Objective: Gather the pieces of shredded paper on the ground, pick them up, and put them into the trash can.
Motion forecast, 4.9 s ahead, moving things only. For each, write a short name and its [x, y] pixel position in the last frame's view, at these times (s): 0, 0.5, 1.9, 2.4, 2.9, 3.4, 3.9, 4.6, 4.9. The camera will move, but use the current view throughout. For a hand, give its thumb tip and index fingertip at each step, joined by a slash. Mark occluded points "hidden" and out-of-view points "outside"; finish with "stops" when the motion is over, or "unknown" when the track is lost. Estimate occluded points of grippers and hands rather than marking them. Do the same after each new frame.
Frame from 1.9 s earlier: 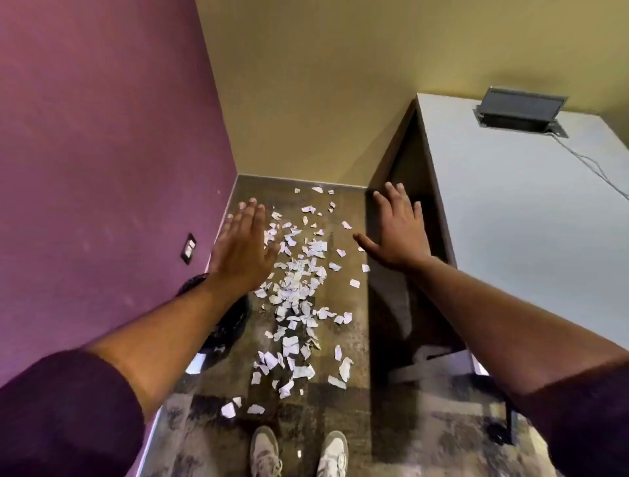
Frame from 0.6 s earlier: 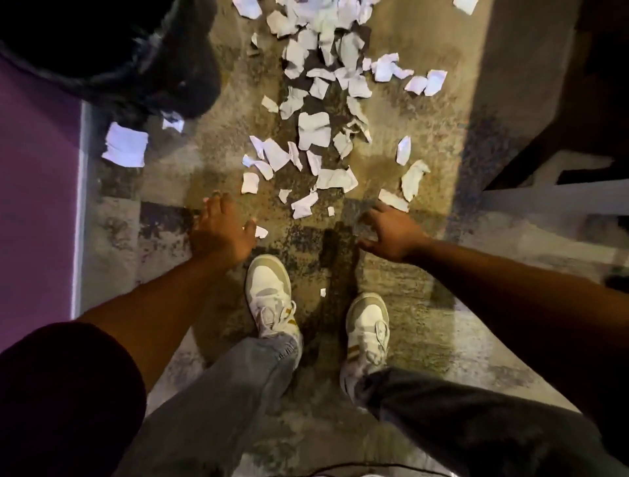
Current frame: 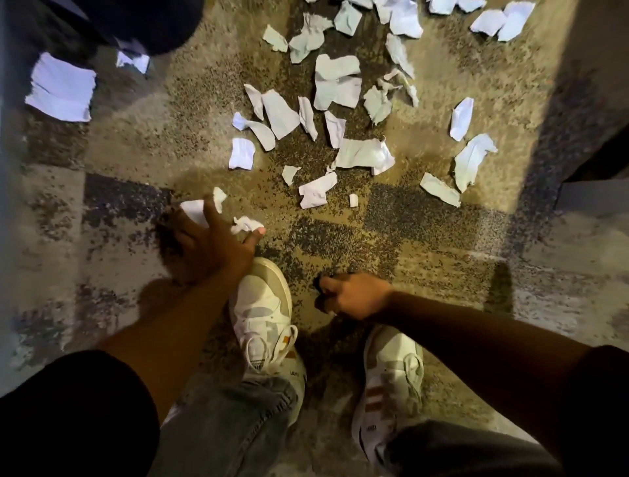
bunch of torn white paper scraps: [334, 113] [336, 107] [369, 50] [378, 48] [383, 44] [377, 47] [373, 64] [372, 46] outside
left hand: [264, 232]/[212, 199] [303, 169]/[298, 143] [368, 79]/[333, 45] [387, 103]/[329, 87] [293, 45]/[258, 45] [386, 7]/outside [349, 65]/outside outside outside
right hand: [332, 315]/[321, 302] [350, 155]/[354, 143] [427, 115]/[401, 95] [453, 87]/[495, 71] [511, 32]/[532, 25] [403, 2]/outside [372, 141]/[415, 49] [360, 54]/[372, 6] [356, 2]/outside

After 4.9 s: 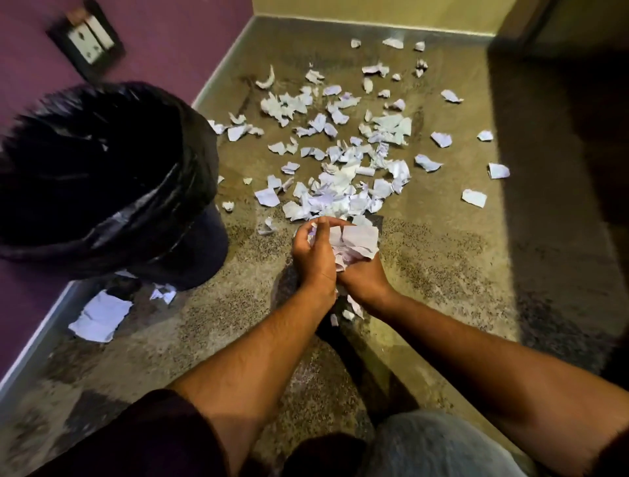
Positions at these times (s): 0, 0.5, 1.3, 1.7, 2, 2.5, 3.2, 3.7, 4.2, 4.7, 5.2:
bunch of torn white paper scraps: [348, 242] [238, 93] [153, 229] stops
bunch of torn white paper scraps: [339, 187] [339, 187] [339, 187] [339, 187] [339, 187] [339, 187] [339, 187] [339, 187] [339, 178] [340, 203] [351, 176]
large white paper scrap: [100, 316] [100, 316] [100, 316] [100, 316] [102, 312] [104, 305] [74, 315] outside hidden hidden hidden
small white paper scrap: [163, 293] [163, 293] [163, 293] hidden hidden hidden [256, 252] [134, 108] hidden hidden hidden
left hand: [323, 222]/[330, 226] [139, 15]/[172, 36] [69, 131]/[76, 155] outside [19, 226]/[34, 219] [102, 325]/[91, 292] [78, 321]/[77, 305] [11, 169]/[12, 145] [227, 137]/[237, 136] [295, 235]/[252, 225] [279, 202]/[261, 199]
right hand: [324, 269]/[328, 240] [164, 106]/[156, 43] [50, 144]/[39, 123] [27, 311]/[24, 309] [122, 327]/[135, 319] [149, 304]/[145, 299] [247, 259]/[244, 257] [118, 101]/[105, 84] [302, 212]/[297, 209] [336, 305]/[315, 303] [304, 211]/[292, 198]

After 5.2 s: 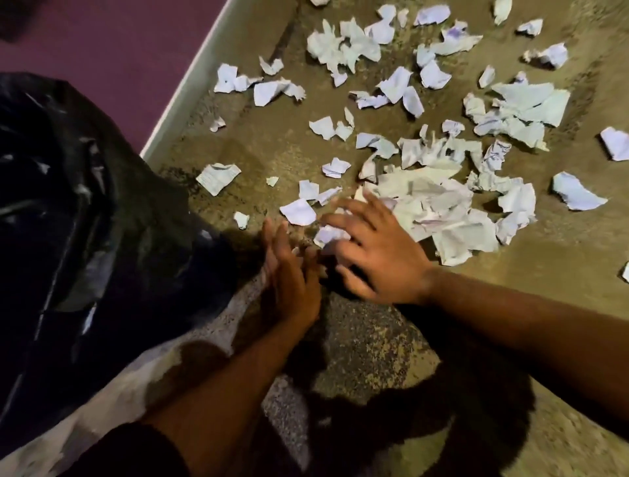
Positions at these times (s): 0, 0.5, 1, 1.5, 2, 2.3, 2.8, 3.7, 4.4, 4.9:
bunch of torn white paper scraps: [428, 202] [425, 192] [404, 178] [400, 193] [400, 193] [400, 193] [410, 161] [454, 202] [477, 212] [459, 217]
left hand: [305, 242]/[282, 224] [283, 248]/[260, 228] [277, 245]/[239, 230] [283, 243]/[251, 223] [285, 248]/[255, 225] [284, 246]/[255, 223] [285, 247]/[258, 225] [422, 216]/[391, 189] [513, 314]/[455, 239] [424, 309]/[402, 239]
right hand: [340, 262]/[325, 239] [303, 197]/[297, 178] [252, 227]/[244, 222] [214, 148]/[205, 129] [233, 102]/[232, 86] [254, 122]/[246, 107] [302, 203]/[287, 175] [509, 152]/[506, 140] [534, 257]/[539, 232] [447, 294]/[516, 243]

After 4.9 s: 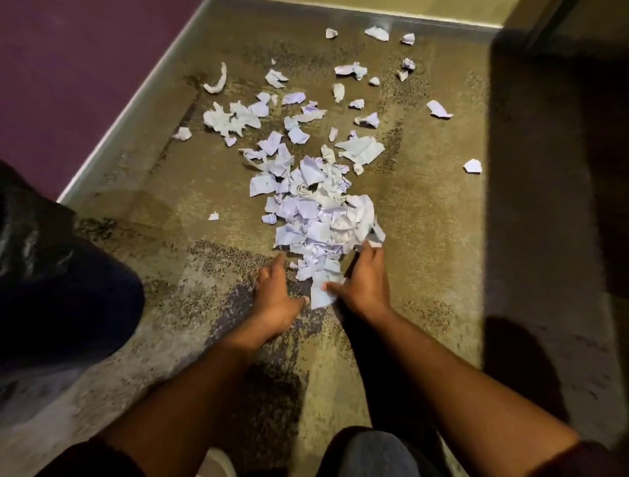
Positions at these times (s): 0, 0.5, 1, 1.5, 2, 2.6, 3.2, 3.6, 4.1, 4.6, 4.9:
bunch of torn white paper scraps: [322, 228] [318, 228] [321, 240] [261, 172] outside outside outside outside outside hidden hidden
bunch of torn white paper scraps: [290, 130] [290, 130] [290, 130] [290, 130] [290, 130] [290, 130] [290, 130] [290, 130] [290, 130] [290, 130] [307, 173]
left hand: [305, 301]/[281, 249] [317, 270]/[307, 195] [304, 244]/[307, 217] [210, 186]/[220, 165] outside outside outside outside/[38, 65] [265, 147]/[262, 163] [238, 213]/[208, 214] [328, 195]/[305, 193]
right hand: [319, 285]/[362, 241] [319, 267]/[313, 192] [321, 248]/[324, 220] [256, 195]/[272, 168] outside outside outside [152, 13]/[173, 13] [454, 129]/[456, 127] [438, 166]/[463, 165] [334, 206]/[347, 187]

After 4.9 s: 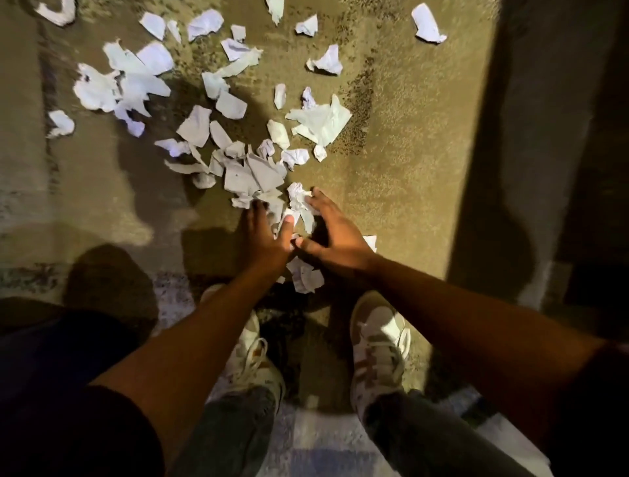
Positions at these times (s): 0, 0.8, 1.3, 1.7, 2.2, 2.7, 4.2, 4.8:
bunch of torn white paper scraps: [258, 172] [251, 170] [254, 178] [235, 147] [243, 145] [256, 129] [253, 125] [247, 114]
left hand: [289, 216]/[261, 203] [239, 188]/[261, 200] [218, 222]/[237, 231] [188, 214]/[205, 224] [160, 156]/[158, 166] [229, 128]/[198, 115] outside [141, 36]/[106, 8]
right hand: [298, 240]/[309, 196] [293, 177]/[285, 187] [316, 237]/[317, 256] [278, 143]/[267, 149] [380, 36]/[405, 29] [268, 110]/[266, 68] outside outside

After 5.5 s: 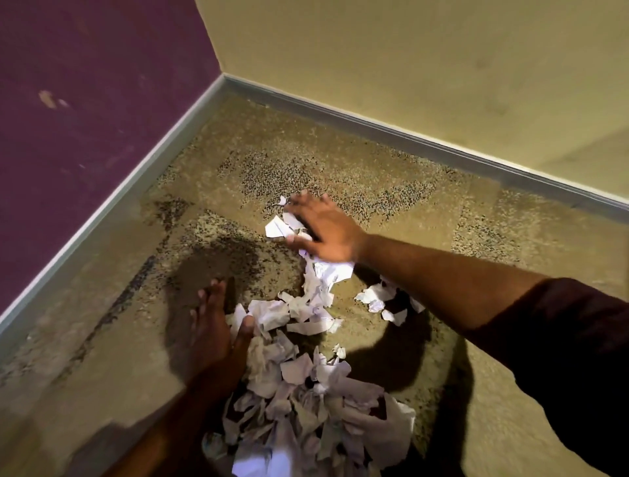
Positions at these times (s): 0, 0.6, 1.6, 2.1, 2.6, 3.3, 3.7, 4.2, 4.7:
bunch of torn white paper scraps: [310, 384] [310, 387] [299, 389] [301, 382] [321, 396] [322, 423] [324, 434] [315, 401] [320, 415]
left hand: [246, 313]/[218, 281] [254, 317]/[220, 281] [204, 256]/[188, 234] [232, 329]/[247, 297] [284, 349]/[280, 308] [311, 326]/[310, 293] outside/[225, 423] [343, 474]/[278, 385] [270, 428]/[231, 318]
right hand: [284, 235]/[288, 203] [255, 259]/[261, 229] [256, 271]/[252, 245] [264, 261]/[264, 249] [331, 314]/[330, 267] [308, 322]/[300, 286] [409, 476]/[374, 351] [348, 457]/[356, 349] [348, 424]/[309, 298]

